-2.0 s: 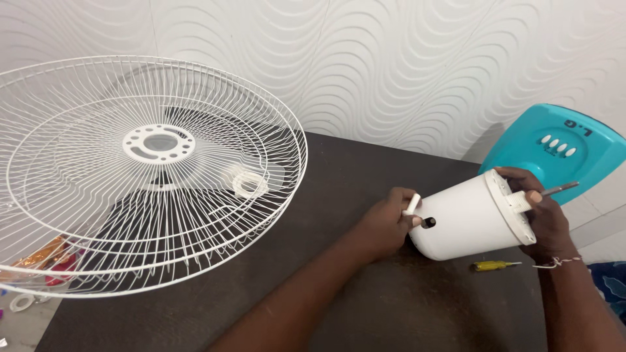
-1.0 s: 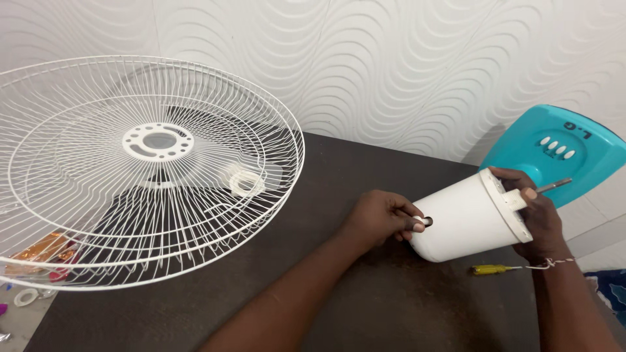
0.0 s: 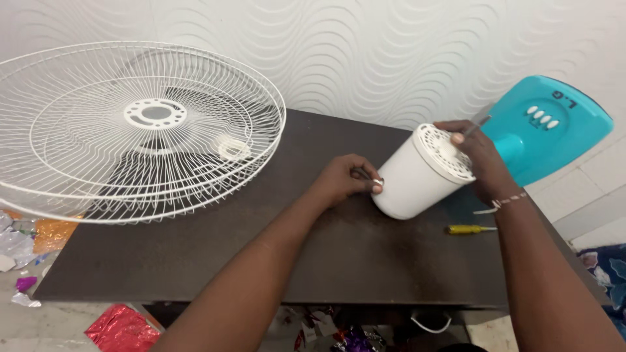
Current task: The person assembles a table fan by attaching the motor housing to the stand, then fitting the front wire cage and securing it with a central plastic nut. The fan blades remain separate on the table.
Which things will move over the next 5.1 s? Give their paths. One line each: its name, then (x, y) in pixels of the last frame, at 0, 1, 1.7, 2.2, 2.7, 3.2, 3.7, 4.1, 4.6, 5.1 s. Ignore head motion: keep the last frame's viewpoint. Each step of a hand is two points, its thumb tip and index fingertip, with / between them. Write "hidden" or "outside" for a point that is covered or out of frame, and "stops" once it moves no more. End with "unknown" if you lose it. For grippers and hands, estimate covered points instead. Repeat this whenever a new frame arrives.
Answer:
white fan motor housing: (421, 174) (412, 177) (408, 174) (411, 176) (409, 174) (405, 168) (402, 166) (397, 167) (411, 175) (403, 174)
teal fan stand with base: (534, 135) (534, 135) (534, 135) (529, 147) (533, 151) (537, 149) (540, 154) (538, 156) (555, 170) (555, 170)
small white oscillation knob: (378, 183) (372, 186) (366, 184) (367, 185) (366, 184) stops
left hand: (379, 189)/(376, 179) (375, 192)/(372, 182) (366, 191)/(364, 183) stops
right hand: (453, 137)/(438, 129) (442, 139)/(431, 134) (478, 124)/(447, 139) (479, 131)/(448, 140) (476, 129)/(440, 150) (467, 145)/(459, 152) (473, 134)/(457, 150) (463, 133)/(457, 146) (414, 135)/(418, 125) (409, 136)/(419, 122)

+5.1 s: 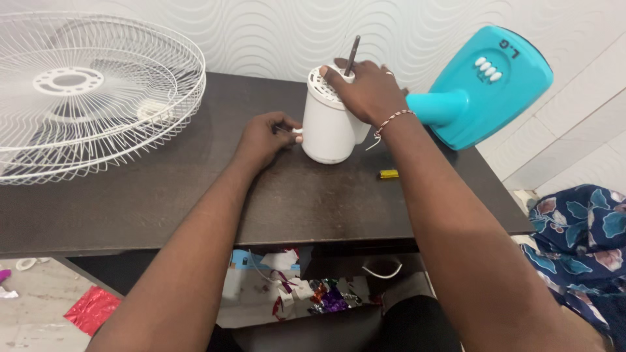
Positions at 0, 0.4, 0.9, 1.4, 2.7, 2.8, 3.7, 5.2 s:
left hand: (300, 139)/(298, 131) (296, 123)/(295, 127) (299, 125)/(292, 113) (298, 124)/(295, 117) (296, 126)/(295, 127) (295, 126)/(294, 126) (287, 120)/(292, 140) (294, 128)/(294, 127)

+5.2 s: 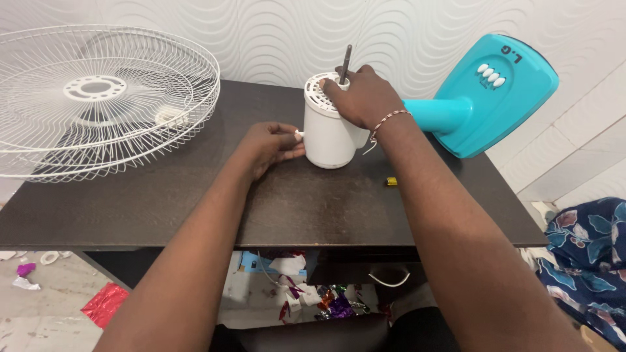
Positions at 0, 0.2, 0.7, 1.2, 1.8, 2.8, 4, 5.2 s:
left hand: (299, 132)/(300, 131) (287, 122)/(288, 144) (300, 140)/(296, 132) (301, 131)/(298, 138) (301, 143)/(296, 135) (295, 141)/(295, 134) (297, 142)/(299, 130) (301, 150)/(299, 138)

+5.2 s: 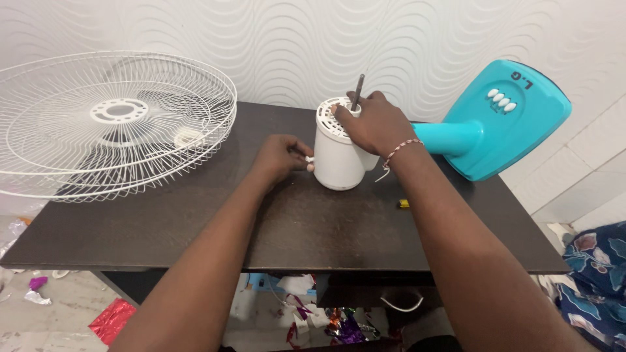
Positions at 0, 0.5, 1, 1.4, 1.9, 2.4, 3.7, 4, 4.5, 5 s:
left hand: (311, 168)/(309, 156) (299, 142)/(302, 161) (307, 155)/(307, 159) (312, 166)/(305, 152) (305, 149)/(304, 157) (311, 160)/(301, 151) (302, 157)/(307, 169) (305, 162)/(305, 158) (299, 145)/(298, 170) (307, 155)/(304, 162)

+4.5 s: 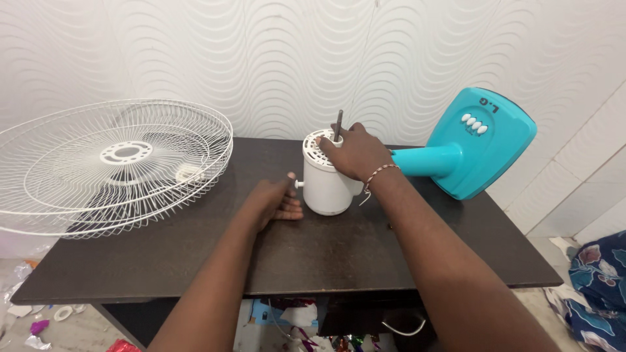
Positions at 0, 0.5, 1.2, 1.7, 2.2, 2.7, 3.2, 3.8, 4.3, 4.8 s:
left hand: (292, 173)/(292, 196) (300, 182)/(299, 189) (301, 184)/(296, 192) (302, 181)/(302, 186) (304, 138)/(288, 135) (339, 154)/(327, 132) stops
right hand: (320, 142)/(336, 133) (321, 145)/(337, 135) (322, 142)/(338, 131) (322, 143)/(339, 134) (317, 143)/(339, 131) (373, 131)/(371, 124) (397, 145)/(397, 152) (397, 142)/(398, 152) (378, 147)/(365, 145) (377, 152)/(368, 153)

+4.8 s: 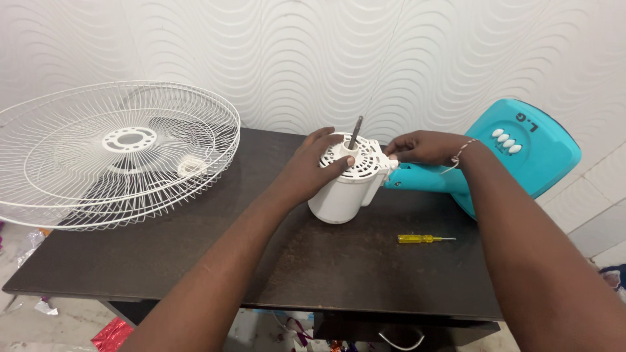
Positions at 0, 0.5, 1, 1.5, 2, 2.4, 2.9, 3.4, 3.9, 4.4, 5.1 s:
white fan motor housing: (346, 181) (345, 181) (333, 166) stops
left hand: (351, 162)/(340, 138) (350, 158)/(334, 132) (413, 149)/(412, 142) (401, 148)/(392, 145) (397, 144)/(392, 140) (399, 144)/(395, 141) (403, 151)/(395, 145) (397, 150)/(395, 147) stops
right hand: (392, 160)/(382, 160) (385, 142)/(396, 153) (405, 149)/(409, 150) (409, 147)/(401, 146) (401, 149)/(395, 144) (397, 154)/(398, 151) (398, 150)/(397, 145) (398, 148)/(400, 138) (399, 153)/(397, 147) (399, 149)/(396, 140) (398, 158)/(397, 154)

